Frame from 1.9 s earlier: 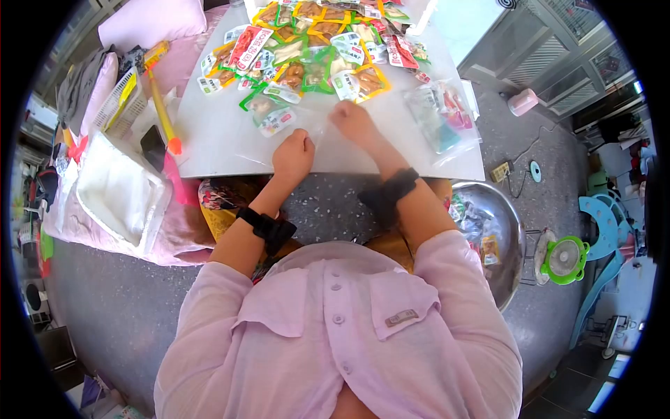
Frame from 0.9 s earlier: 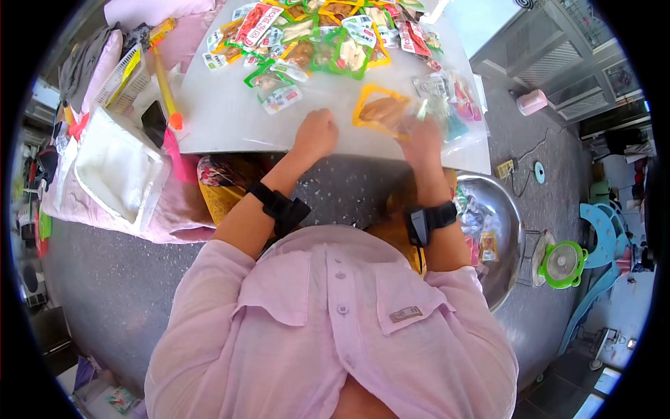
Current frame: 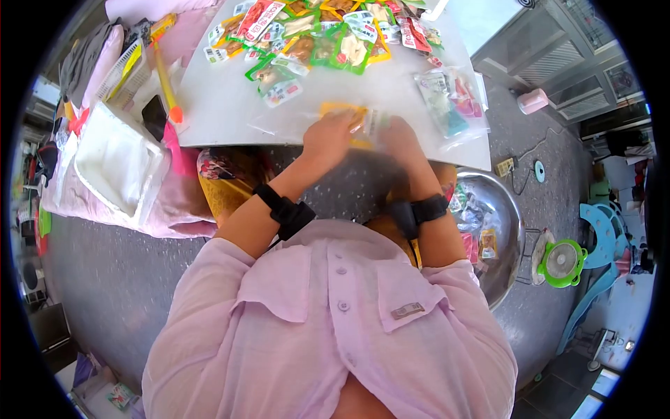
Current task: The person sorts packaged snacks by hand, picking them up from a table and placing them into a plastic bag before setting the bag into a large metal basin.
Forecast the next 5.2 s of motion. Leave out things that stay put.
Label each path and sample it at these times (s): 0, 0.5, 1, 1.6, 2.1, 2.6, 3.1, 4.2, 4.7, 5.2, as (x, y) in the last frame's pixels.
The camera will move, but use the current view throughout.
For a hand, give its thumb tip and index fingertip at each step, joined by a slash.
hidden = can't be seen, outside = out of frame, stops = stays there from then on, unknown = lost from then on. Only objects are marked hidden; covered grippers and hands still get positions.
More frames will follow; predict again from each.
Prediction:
clear plastic bag: (298, 117) (311, 112) (316, 109) (328, 104) (328, 104) (328, 104) (317, 107) (330, 108) (328, 110) (322, 112)
yellow-edged snack packet: (354, 122) (340, 110) (335, 105) (331, 101) stops
yellow-edged snack packet: (296, 52) (296, 52) (296, 52) (296, 52) (300, 52) (301, 60) (386, 115) (352, 122) (331, 117) (320, 118)
left hand: (347, 127)/(347, 124) (352, 135)/(350, 130) (361, 136)/(359, 133) (311, 65)/(305, 53) (290, 55)/(279, 51) (284, 60)/(283, 61) (363, 121)/(354, 115) (359, 131)/(353, 131) (357, 137)/(352, 137) (355, 138)/(351, 137)
right hand: (383, 129)/(380, 128) (371, 122)/(366, 122) (364, 127)/(364, 129) (381, 118)/(381, 111) (381, 117)/(383, 110) (378, 115)/(386, 102) (408, 128)/(413, 117) (372, 122)/(366, 117) (365, 126)/(364, 127) (354, 121)/(350, 120)

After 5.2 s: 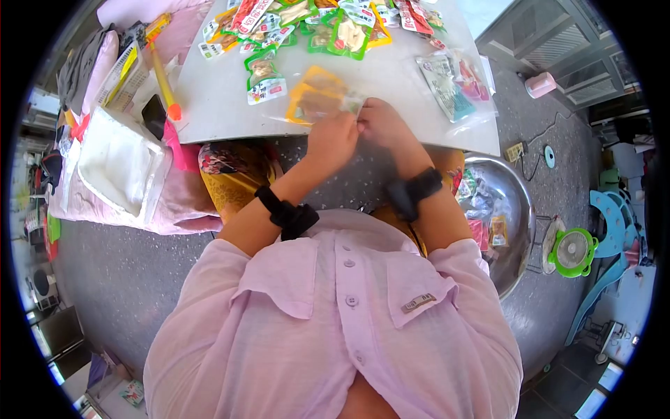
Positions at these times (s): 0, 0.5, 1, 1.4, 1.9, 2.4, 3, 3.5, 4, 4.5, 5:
yellow-edged snack packet: (379, 31) (379, 31) (379, 31) (379, 31) (376, 22) (353, 18) (369, 88) (371, 149) (380, 151) (412, 136) (398, 134)
green-edged packet of pale snacks: (353, 30) (353, 30) (355, 29) (383, 56) stops
left hand: (355, 125)/(351, 125) (353, 119)/(347, 102) (342, 38)/(340, 36) (353, 21)/(348, 10) (354, 22)/(352, 21) (311, 10)/(320, 3) (323, 81)/(337, 69) (341, 120)/(349, 102) (343, 132)/(352, 104) (355, 130)/(346, 119) (349, 121)/(345, 121)
right hand: (354, 108)/(350, 107) (373, 106)/(370, 107) (400, 99)/(400, 92) (399, 101)/(399, 93) (399, 99)/(400, 91) (402, 96)/(403, 92) (400, 109)/(393, 93) (409, 157)/(398, 150) (419, 157)/(409, 142) (433, 149)/(428, 137) (420, 145)/(416, 135)

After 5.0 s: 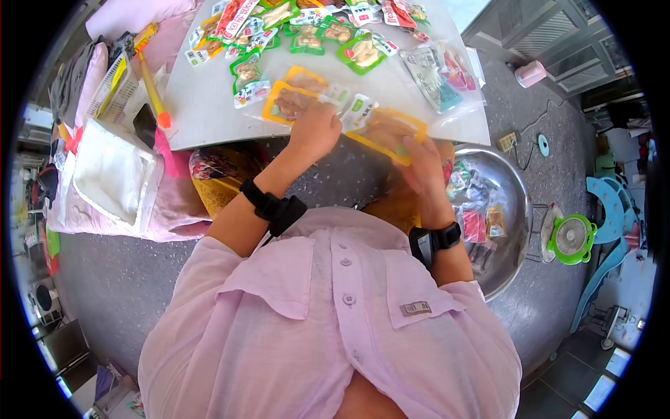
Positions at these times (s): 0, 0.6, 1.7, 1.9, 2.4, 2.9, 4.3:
clear plastic bag: (312, 101) (301, 98) (290, 108) (288, 112) (301, 109) (316, 99) (401, 194)
yellow-edged snack packet: (292, 106) (286, 104) (275, 119) (271, 123) (282, 117) hidden hidden
yellow-edged snack packet: (383, 128) (355, 112) (287, 102) (284, 106) (308, 104) (331, 95) (476, 231)
left hand: (333, 118)/(329, 118) (337, 118)/(332, 117) (339, 133)/(334, 130) (336, 147)/(335, 131) (327, 149)/(330, 134) (324, 129)/(326, 124) (366, 166)/(373, 161)
right hand: (406, 137)/(401, 128) (372, 119)/(364, 111) (345, 114)/(344, 117) (345, 118)/(345, 117) (350, 115)/(349, 106) (357, 94)/(353, 95) (407, 200)/(408, 186)

